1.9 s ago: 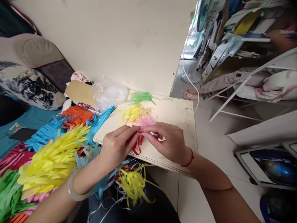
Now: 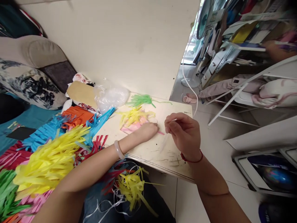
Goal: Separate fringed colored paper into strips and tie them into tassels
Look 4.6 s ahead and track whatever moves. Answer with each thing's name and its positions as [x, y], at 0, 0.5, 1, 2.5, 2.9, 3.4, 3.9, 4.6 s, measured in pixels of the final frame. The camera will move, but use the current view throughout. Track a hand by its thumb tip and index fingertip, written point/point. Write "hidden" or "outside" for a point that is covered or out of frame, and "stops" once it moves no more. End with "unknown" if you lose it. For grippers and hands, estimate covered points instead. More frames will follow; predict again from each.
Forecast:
pink paper tassel: [135, 127] [138, 128] [140, 129] [141, 132] [121, 124] [118, 120] [117, 146] [100, 142]
yellow paper tassel: [134, 115] [134, 115] [134, 115] [134, 115] [134, 115] [134, 115] [136, 119] [141, 138]
red paper tassel: [97, 147] [97, 147] [97, 147] [97, 147] [97, 147] [101, 152] [112, 163] [111, 164]
white ribbon: [109, 204] [111, 204] [113, 204] [116, 201] [116, 201] [116, 203] [118, 197] [120, 194]
left hand: [159, 126]/[159, 129] [139, 129]/[141, 126] [140, 130]/[140, 130] [142, 133]/[148, 123] [136, 132]/[140, 124] [128, 133]/[134, 132] [132, 123]/[136, 122] [141, 127]/[143, 111]
right hand: [170, 122]/[166, 122] [151, 130]/[154, 135] [150, 134]/[154, 138] [148, 132]/[150, 136] [144, 130]/[147, 130] [161, 117]/[159, 121] [227, 111]/[220, 114] [151, 121]/[150, 123]

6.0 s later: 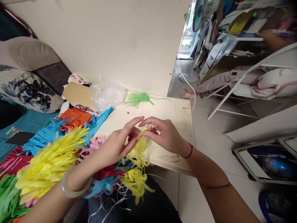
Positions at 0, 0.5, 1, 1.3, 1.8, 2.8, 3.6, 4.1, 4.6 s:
yellow paper tassel: [138, 149] [97, 142] [95, 142] [93, 143] [89, 144] [89, 144] [87, 132] hidden hidden
green paper tassel: [138, 98] [138, 98] [136, 97] [132, 100] [133, 153] [125, 152] [52, 158] outside [32, 201]
red paper tassel: [106, 172] [97, 163] hidden hidden hidden hidden hidden hidden hidden
white ribbon: [117, 197] [126, 133] [137, 142] [143, 138] [121, 193] [118, 195] hidden hidden [114, 205]
yellow paper tassel: [135, 181] [135, 173] [132, 163] [132, 163] [132, 163] [132, 163] hidden hidden [124, 158]
blue paper tassel: [103, 185] [98, 179] hidden hidden hidden hidden hidden hidden [80, 181]
left hand: [137, 138]/[143, 117] [88, 139]/[95, 141] [152, 101]/[153, 102] [146, 105]/[148, 106] [131, 141]/[132, 124] [132, 143]/[136, 124] [82, 142]/[92, 135] [45, 149]/[54, 143] [75, 144]/[81, 140]
right hand: [142, 132]/[141, 129] [260, 87]/[244, 101] [170, 107]/[165, 103] [165, 105]/[164, 108] [139, 132]/[142, 136] [135, 137]/[132, 132] unknown

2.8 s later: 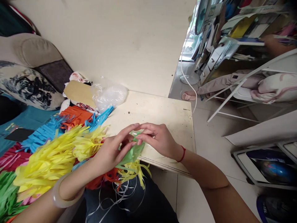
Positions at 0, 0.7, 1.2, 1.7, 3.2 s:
yellow paper tassel: [90, 144] [86, 132] hidden hidden [31, 165]
green paper tassel: hidden [49, 159] outside [23, 208] hidden
white ribbon: [118, 195] hidden hidden [113, 205] [92, 125]
yellow paper tassel: [133, 171] hidden hidden [125, 158] [81, 120]
blue paper tassel: hidden hidden hidden [79, 179] [42, 189]
left hand: [133, 143]/[138, 124] [83, 141]/[93, 134] [46, 147]/[55, 140] [76, 142]/[82, 138] [38, 147]/[51, 145]

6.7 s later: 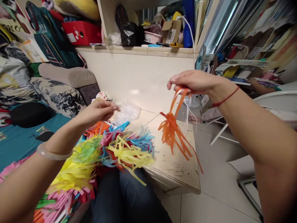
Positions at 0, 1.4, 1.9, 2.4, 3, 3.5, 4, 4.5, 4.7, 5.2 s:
yellow paper tassel: hidden hidden hidden [117, 141] [111, 141] [115, 138] [118, 134] [131, 139] [134, 143] [137, 144]
green paper tassel: [90, 151] [118, 136] [111, 145] [111, 144] [105, 143] [108, 141] [110, 135] [120, 143] [123, 146] [127, 146]
white ribbon: [151, 121] [174, 85] [168, 104] [134, 122] [137, 125] [145, 132] [156, 106] [161, 111] [165, 110] [169, 110]
yellow paper tassel: [129, 155] [144, 134] [142, 139] [147, 136] [144, 140] [140, 145] [141, 132] [156, 141] [159, 141] [164, 138]
blue paper tassel: [109, 152] [128, 138] [125, 143] [126, 142] [121, 144] [118, 142] [129, 134] [140, 145] [143, 145] [147, 138]
orange paper tassel: [171, 128] [158, 129] [152, 137] [157, 135] [153, 132] [152, 139] [153, 121] [164, 130] [168, 131] [170, 126]
left hand: [121, 110]/[122, 114] [124, 114]/[124, 117] [131, 129]/[131, 126] [133, 128]/[132, 127] [128, 128]/[127, 129] [122, 127]/[122, 127] [121, 120]/[121, 119] [138, 127]/[137, 125] [145, 130]/[145, 130] [146, 131]/[142, 134]

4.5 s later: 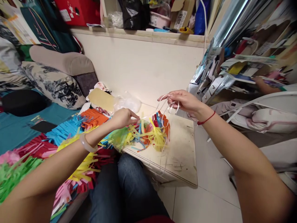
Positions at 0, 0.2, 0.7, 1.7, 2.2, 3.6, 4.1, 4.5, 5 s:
pink paper tassel: hidden hidden [154, 127] [154, 128] [138, 128] hidden hidden hidden hidden
yellow paper tassel: [130, 133] [133, 137] [136, 139] [120, 136] [106, 131] hidden hidden hidden hidden
green paper tassel: [119, 137] [122, 140] [126, 140] [115, 131] [99, 125] hidden hidden hidden hidden
red paper tassel: hidden hidden hidden [126, 124] [120, 127] hidden hidden hidden hidden
white ribbon: [163, 105] [168, 104] [172, 105] [173, 96] [159, 105] hidden [164, 52] [180, 130] [133, 117]
yellow paper tassel: [157, 136] [160, 136] [165, 133] [162, 134] [145, 140] hidden hidden [147, 143] [152, 153]
blue paper tassel: [139, 139] [143, 139] [147, 133] [131, 138] [114, 133] hidden hidden [118, 145] [123, 149]
orange paper tassel: [165, 125] [169, 127] [172, 121] [169, 119] [158, 132] hidden hidden [139, 126] hidden
left hand: [138, 121]/[137, 119] [145, 125]/[145, 124] [146, 125]/[142, 128] [127, 108]/[120, 114] [115, 62]/[115, 83] [131, 102]/[135, 106] [144, 105]/[146, 108] [131, 105]/[126, 112] [132, 110]/[137, 111]
right hand: [166, 95]/[172, 103] [169, 94]/[175, 102] [179, 90]/[182, 98] [178, 94]/[181, 102] [155, 99]/[151, 93] unknown

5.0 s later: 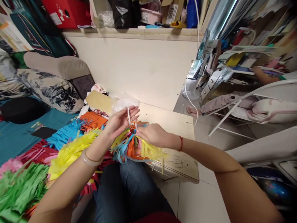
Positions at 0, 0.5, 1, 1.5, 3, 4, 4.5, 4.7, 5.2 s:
yellow paper tassel: hidden [118, 149] [123, 144] hidden hidden hidden hidden hidden hidden
green paper tassel: hidden hidden [132, 133] hidden [140, 132] [127, 144] [127, 156] [140, 125] [149, 130]
white ribbon: [129, 116] [134, 128] [134, 118] [138, 131] hidden [140, 117] [141, 109] [139, 107] [122, 117]
yellow paper tassel: [151, 151] [152, 157] [157, 158] [147, 167] [129, 163] [139, 165] [140, 158] [139, 156] [137, 148]
blue paper tassel: [122, 149] [121, 161] [125, 158] [123, 150] [142, 155] [148, 152] [148, 145] [147, 143] [142, 131]
orange paper tassel: hidden hidden hidden [149, 145] [152, 151] [157, 154] [158, 148] [158, 145] [147, 131]
left hand: [129, 109]/[134, 110] [137, 119]/[138, 126] [135, 113]/[139, 117] [142, 120]/[143, 129] [142, 113]/[146, 119] [142, 110]/[146, 112] [144, 107]/[144, 109] [142, 106]/[140, 109] [138, 133]/[130, 122]
right hand: [136, 130]/[141, 134] [135, 128]/[138, 132] [137, 130]/[142, 133] [141, 126]/[143, 130] [140, 122]/[142, 124] [145, 119]/[146, 125] [142, 114]/[143, 117] [140, 113]/[143, 115] [125, 114]/[131, 117]

